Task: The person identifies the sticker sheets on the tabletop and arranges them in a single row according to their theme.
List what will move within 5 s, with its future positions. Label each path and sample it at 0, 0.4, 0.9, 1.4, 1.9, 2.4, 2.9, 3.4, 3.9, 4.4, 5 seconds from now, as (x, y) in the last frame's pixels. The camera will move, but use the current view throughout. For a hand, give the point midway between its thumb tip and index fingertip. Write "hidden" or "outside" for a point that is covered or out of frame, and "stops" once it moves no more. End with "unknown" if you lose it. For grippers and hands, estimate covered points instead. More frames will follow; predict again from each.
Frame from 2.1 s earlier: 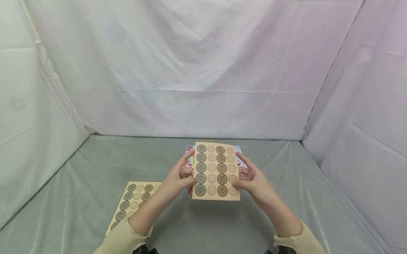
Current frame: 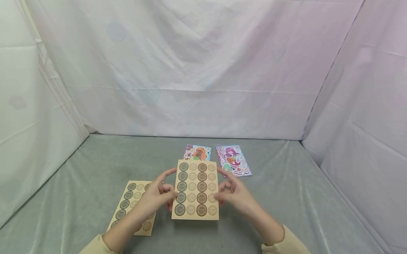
tan sheet of round stickers: (196, 189) (194, 192) (192, 195) (189, 199) (186, 202) (183, 204) (181, 205) stops
left hand: (177, 182) (176, 183) (174, 187) (171, 189) (169, 194) (167, 195) (164, 198) (164, 201) stops
right hand: (216, 183) (213, 187) (211, 191) (208, 194) (204, 196) (201, 198) (198, 199) (197, 201) stops

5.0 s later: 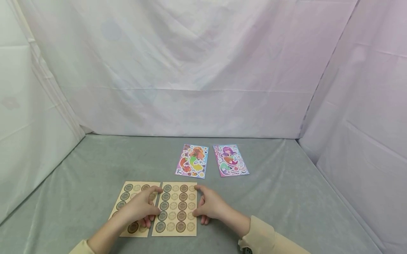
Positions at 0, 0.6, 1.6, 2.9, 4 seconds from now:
left hand: (162, 203) (164, 202) (168, 187) (173, 164) (177, 153)
right hand: (193, 202) (193, 203) (199, 194) (210, 173) (209, 161)

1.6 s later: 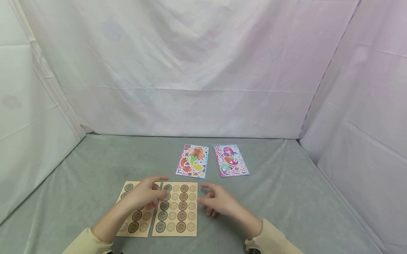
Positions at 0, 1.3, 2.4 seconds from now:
left hand: (169, 187) (173, 164) (177, 153)
right hand: (199, 194) (210, 173) (209, 161)

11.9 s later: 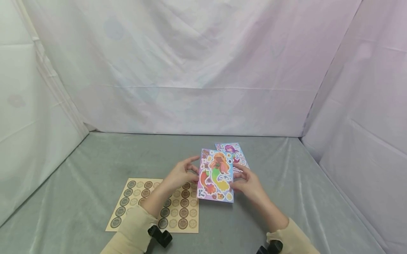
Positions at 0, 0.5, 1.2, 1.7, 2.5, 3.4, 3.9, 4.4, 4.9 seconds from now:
orange-haired mermaid sticker sheet: (216, 175) (218, 178) (224, 187) (228, 191) (230, 197) (233, 201) stops
left hand: (199, 168) (202, 171) (208, 177) (211, 181) (213, 187) (215, 193) stops
right hand: (232, 176) (235, 178) (241, 185) (244, 189) (245, 191) (247, 194) stops

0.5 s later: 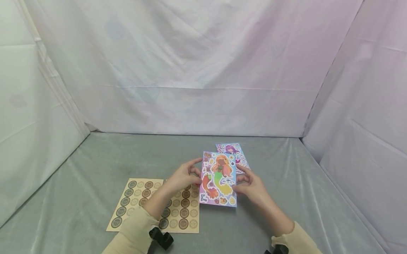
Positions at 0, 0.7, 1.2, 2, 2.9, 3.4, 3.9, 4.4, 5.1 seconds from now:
orange-haired mermaid sticker sheet: (219, 179) (225, 187) (228, 191) (230, 197) (233, 202) stops
left hand: (202, 171) (208, 177) (212, 181) (214, 187) (216, 193) (217, 195) stops
right hand: (235, 178) (242, 185) (245, 189) (246, 191) (247, 195) stops

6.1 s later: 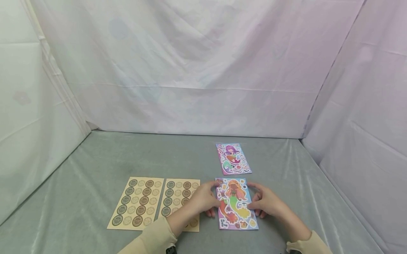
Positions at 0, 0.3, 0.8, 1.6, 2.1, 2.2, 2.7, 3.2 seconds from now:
left hand: (220, 196) (221, 196) (221, 196) (222, 192) (221, 185) (221, 183) (221, 176) (222, 170)
right hand: (248, 197) (248, 198) (248, 198) (250, 193) (251, 188) (251, 187) (251, 182) (253, 175)

